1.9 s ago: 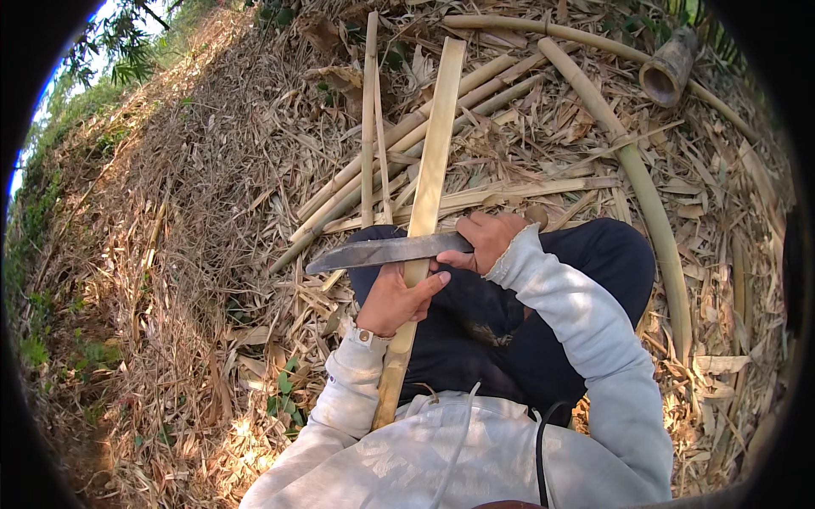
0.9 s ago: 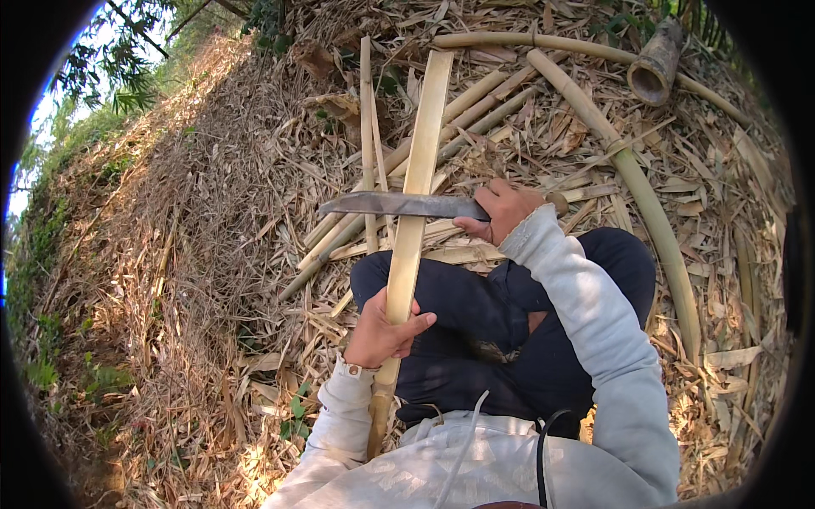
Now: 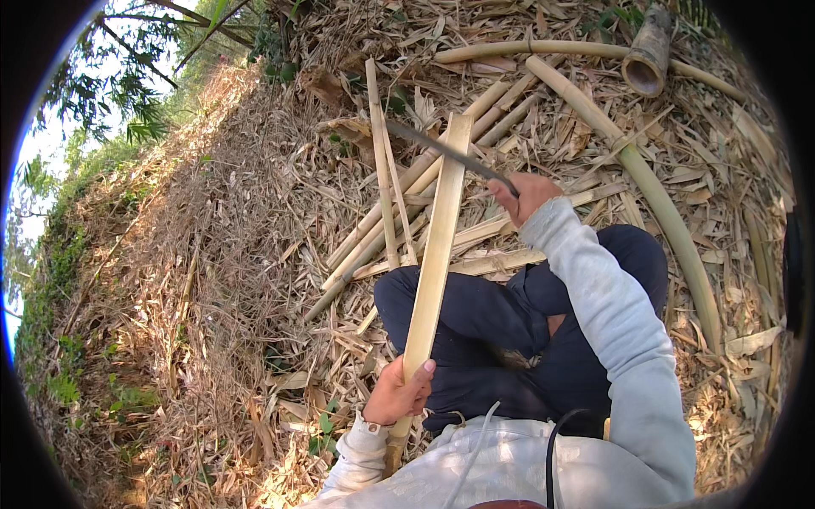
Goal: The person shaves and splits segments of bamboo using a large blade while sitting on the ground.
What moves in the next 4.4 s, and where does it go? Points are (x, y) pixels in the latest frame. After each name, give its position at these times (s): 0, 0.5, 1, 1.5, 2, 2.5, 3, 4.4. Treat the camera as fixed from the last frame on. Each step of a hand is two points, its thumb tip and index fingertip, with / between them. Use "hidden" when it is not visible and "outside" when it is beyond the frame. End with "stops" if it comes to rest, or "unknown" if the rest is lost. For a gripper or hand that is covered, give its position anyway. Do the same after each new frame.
split bamboo strip: (428, 295) (431, 295) (424, 295) (424, 298) (437, 276) (466, 283) (467, 280) (444, 311)
machete with wooden handle: (463, 160) (446, 234) (437, 218) (450, 188) (512, 154) (532, 117) (537, 128) (463, 198)
left hand: (429, 361)/(425, 375) (417, 362)/(426, 384) (418, 367)/(424, 386) (413, 372)/(420, 392) (419, 364)/(427, 381) (434, 362)/(440, 379) (455, 321)/(467, 321) (432, 328)/(439, 363)
right hand: (484, 198)/(509, 199) (476, 226)/(504, 213) (477, 233)/(507, 216) (485, 207)/(515, 202) (512, 162)/(529, 186) (516, 165)/(530, 191) (509, 184)/(521, 204) (488, 214)/(519, 207)

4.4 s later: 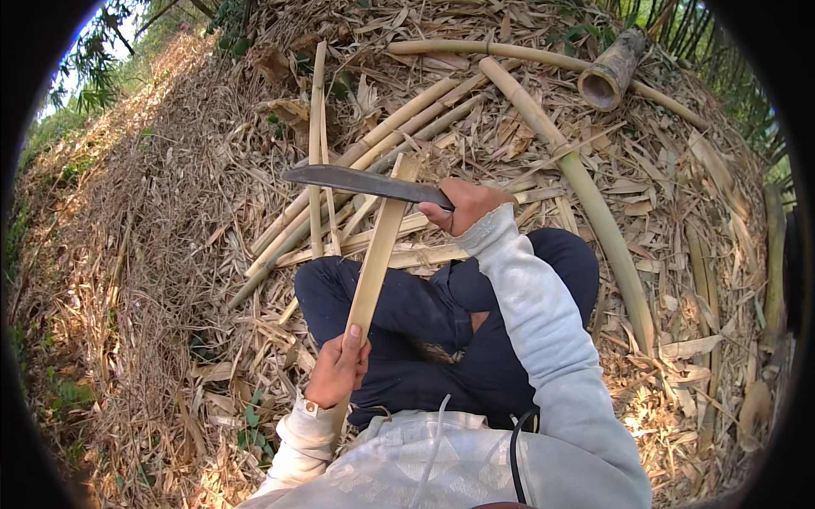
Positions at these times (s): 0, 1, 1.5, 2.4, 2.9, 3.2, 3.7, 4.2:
split bamboo strip: (365, 303) (363, 279) (388, 286) (412, 282) (365, 264) (367, 275) (350, 261) (349, 262)
machete with wooden handle: (392, 188) (438, 159) (459, 176) (499, 163) (373, 210) (361, 255) (362, 226) (384, 182)
left hand: (352, 320)/(360, 356) (366, 318)/(351, 331) (400, 311)/(373, 314) (383, 320)/(406, 331) (350, 259)/(373, 279) (350, 269)/(377, 295) (335, 272)/(361, 298) (332, 279)/(354, 310)
right hand: (417, 206)/(449, 202) (427, 180)/(421, 212) (427, 189)/(444, 202) (466, 155)/(472, 175) (399, 238)/(422, 238) (392, 256)/(424, 242) (395, 242)/(423, 230) (420, 199)/(443, 205)

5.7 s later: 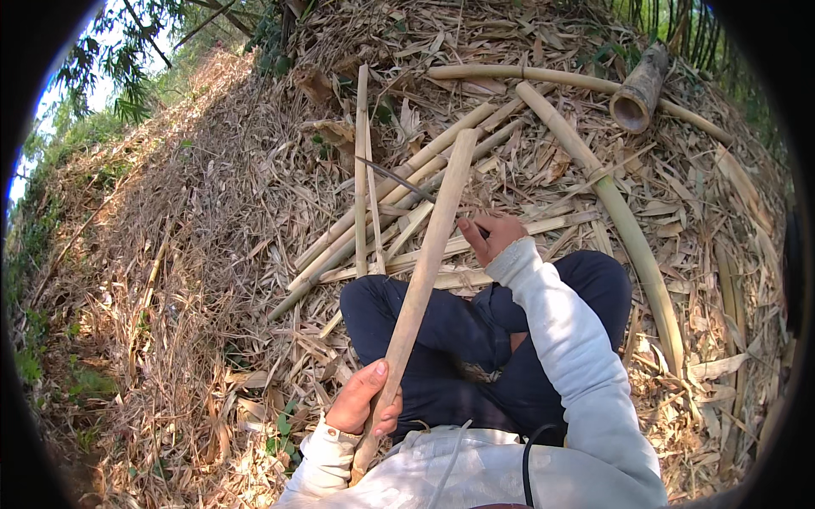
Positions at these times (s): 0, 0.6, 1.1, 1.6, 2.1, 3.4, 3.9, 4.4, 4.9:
split bamboo strip: (414, 305) (443, 276) (468, 271) (416, 263) (298, 160) (347, 296) (433, 304) (412, 288) (424, 290)
machete with wooden handle: (427, 197) (522, 202) (542, 194) (510, 185) (434, 243) (487, 236) (500, 227) (501, 196) (407, 270)
left hand: (378, 361)/(397, 381) (427, 298)/(434, 319) (397, 331)/(437, 352) (386, 289)/(416, 329) (289, 177)/(334, 197) (363, 278)/(373, 251) (394, 325)/(396, 311) (421, 316)/(429, 331) (426, 313)/(420, 313)
right hand: (463, 214)/(480, 231) (508, 183)/(487, 208) (511, 187)/(508, 195) (490, 203)/(487, 215) (425, 286)/(429, 286) (464, 230)/(458, 240) (473, 225)/(473, 237) (481, 218)/(476, 237) (432, 288)/(462, 280)

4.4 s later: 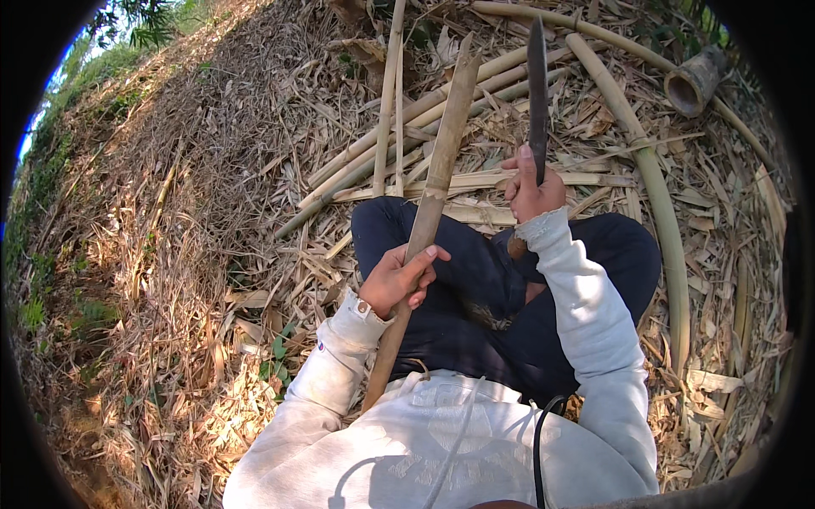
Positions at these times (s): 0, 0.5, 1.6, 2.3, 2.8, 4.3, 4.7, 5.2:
split bamboo strip: (428, 216) (440, 220) (416, 231) (417, 236) (410, 250) (409, 202) (418, 221) (413, 211)
machete with wooden handle: (537, 134) (424, 196) (423, 206) (440, 179) (425, 188) (431, 174) (438, 167) (405, 237)
left hand: (434, 247)/(440, 265) (439, 246)/(433, 245) (417, 267)/(407, 268) (410, 285)/(400, 288) (407, 298)/(397, 301) (420, 238)/(417, 244) (424, 260)/(420, 263) (426, 269)/(418, 262)
right hand: (514, 152)/(504, 172) (450, 218)/(483, 216) (446, 229)/(482, 214) (453, 204)/(486, 202) (460, 189)/(489, 196) (455, 207)/(478, 206) (453, 203)/(483, 200) (438, 233)/(469, 214)

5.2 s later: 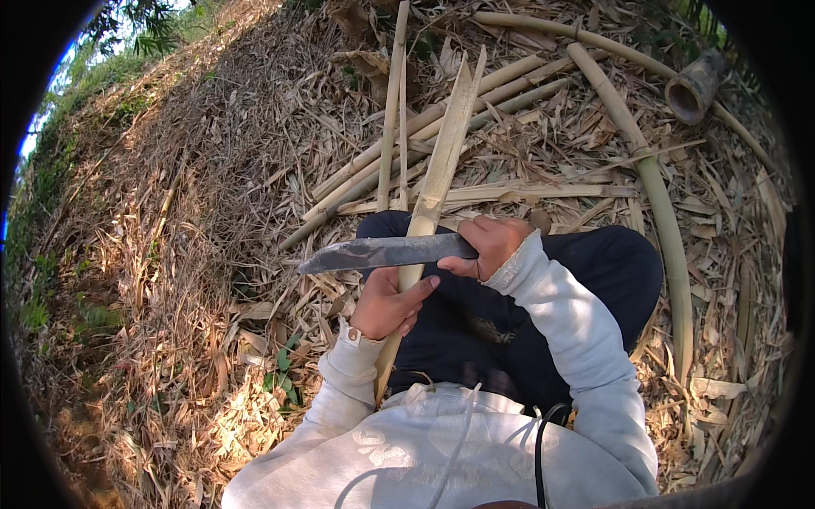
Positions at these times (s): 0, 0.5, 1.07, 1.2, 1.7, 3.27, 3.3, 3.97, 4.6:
split bamboo strip: (423, 224) (423, 245) (414, 251) (410, 248) (397, 260) (437, 232) (438, 233) (458, 228) (450, 232)
machete with wooden handle: (414, 249) (452, 171) (473, 151) (434, 221) (547, 107) (432, 184) (440, 184) (530, 155) (547, 161)
left hand: (434, 282)/(426, 275) (435, 302)/(429, 291) (414, 314)/(410, 302) (413, 315)/(410, 301) (391, 327)/(386, 323) (427, 252)/(438, 271) (430, 255)/(440, 271) (417, 291)/(422, 314) (423, 287)/(393, 282)
right hand: (448, 246)/(478, 227) (468, 210)/(493, 211) (490, 177)/(512, 195) (463, 213)/(492, 205) (530, 133)/(542, 162) (453, 222)/(476, 227) (452, 222)/(475, 228) (492, 180)/(502, 193) (517, 166)/(520, 191)

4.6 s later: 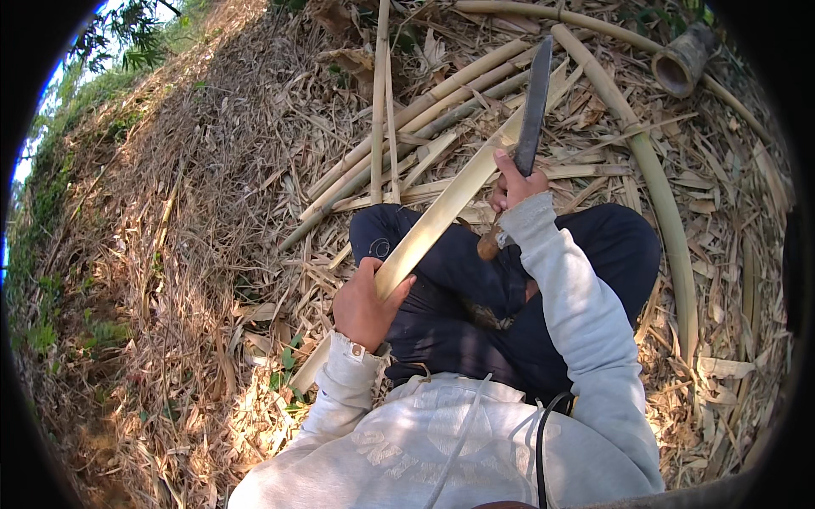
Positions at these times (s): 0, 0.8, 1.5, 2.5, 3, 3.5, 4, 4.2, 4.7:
split bamboo strip: (434, 221) (219, 192) (290, 218) (413, 210) (434, 203) (415, 209) (413, 201) (422, 220) (416, 223)
machete with wooden handle: (527, 143) (449, 187) (495, 158) (417, 192) (413, 225) (391, 273) (406, 262) (419, 202) (437, 196)
left hand: (412, 279)/(381, 275) (241, 208)/(294, 200) (292, 258)/(253, 237) (427, 238)/(421, 254) (416, 234)/(432, 258) (390, 233)/(416, 256) (385, 228)/(413, 256) (397, 236)/(421, 265) (396, 246)/(419, 275)
right hand: (496, 150)/(503, 175) (420, 248)/(458, 243) (455, 227)/(490, 208) (440, 225)/(469, 218) (435, 239)/(468, 215) (410, 296)/(437, 258) (425, 266)/(459, 233) (433, 240)/(469, 223) (459, 203)/(486, 192)

